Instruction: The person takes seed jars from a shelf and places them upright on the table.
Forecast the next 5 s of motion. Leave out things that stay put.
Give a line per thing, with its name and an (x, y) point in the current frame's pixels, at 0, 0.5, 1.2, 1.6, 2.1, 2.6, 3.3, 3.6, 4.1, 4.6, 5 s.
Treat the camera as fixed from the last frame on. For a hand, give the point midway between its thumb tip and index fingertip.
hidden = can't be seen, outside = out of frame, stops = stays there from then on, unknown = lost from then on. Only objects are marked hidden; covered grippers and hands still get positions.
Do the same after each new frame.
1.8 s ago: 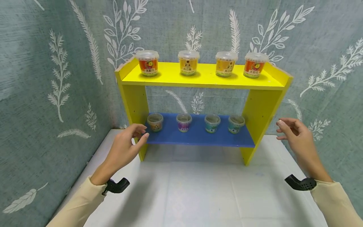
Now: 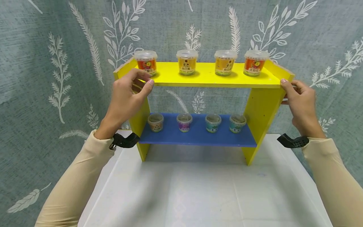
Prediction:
seed jar with red label: (146, 63) (146, 63) (146, 63) (147, 64) (147, 64) (146, 64) (146, 65) (144, 67) (142, 73) (145, 86) (148, 102)
left hand: (147, 81) (134, 55) (138, 49) (140, 51) (141, 54) (141, 55) (143, 56) (139, 59) (136, 66) (141, 78) (144, 96)

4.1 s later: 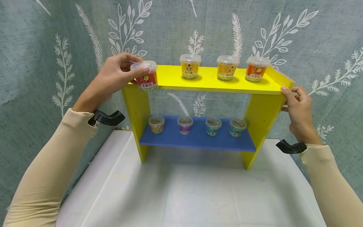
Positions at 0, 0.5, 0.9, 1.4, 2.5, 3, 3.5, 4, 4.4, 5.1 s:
seed jar with red label: (145, 75) (149, 88) (151, 105) (151, 120) (155, 143) (155, 155) (156, 166) (155, 170) (155, 174) (154, 176)
left hand: (140, 68) (144, 81) (147, 98) (146, 115) (151, 140) (152, 153) (153, 163) (153, 168) (153, 171) (152, 172)

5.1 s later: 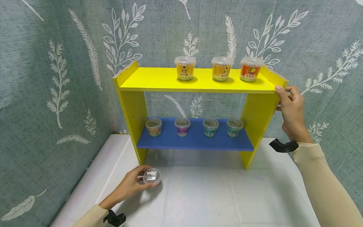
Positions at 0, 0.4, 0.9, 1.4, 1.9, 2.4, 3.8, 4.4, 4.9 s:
left hand: (150, 175) (149, 175) (147, 167) (147, 148) (153, 131) (156, 111) (169, 60) (176, 58) (181, 60)

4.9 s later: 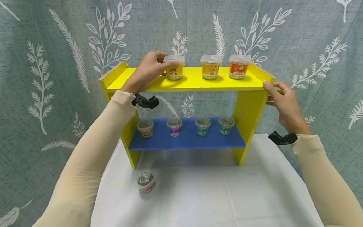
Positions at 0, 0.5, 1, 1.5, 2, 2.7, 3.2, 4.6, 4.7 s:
seed jar with yellow label: (174, 67) (175, 68) (171, 68) (167, 68) (168, 73) (167, 85) (167, 102) (164, 137) (163, 139)
left hand: (170, 59) (170, 60) (168, 60) (164, 60) (164, 65) (163, 78) (163, 96) (159, 133) (159, 135)

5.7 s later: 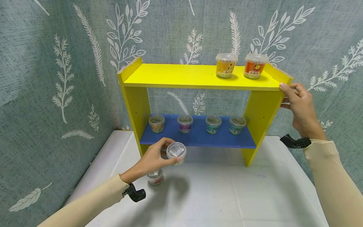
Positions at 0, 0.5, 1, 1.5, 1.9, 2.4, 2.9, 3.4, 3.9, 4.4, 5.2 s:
seed jar with yellow label: (176, 153) (173, 159) (176, 165) (176, 169) (177, 171) stops
left hand: (173, 151) (171, 157) (172, 164) (173, 167) (174, 169) (175, 170) (175, 170) (175, 164) (177, 140) (182, 124) (194, 99)

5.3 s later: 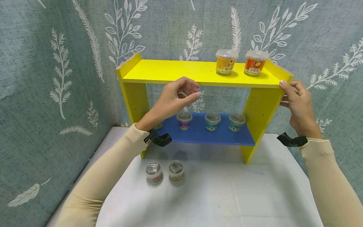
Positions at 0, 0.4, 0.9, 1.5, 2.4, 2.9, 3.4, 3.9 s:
seed jar with yellow label: (226, 62) (226, 62) (226, 62) (226, 62) (226, 62) (223, 63) (220, 63) (219, 67)
left hand: (194, 93) (202, 77) (211, 59) (217, 57) (224, 58) (221, 57) (220, 55) (217, 59)

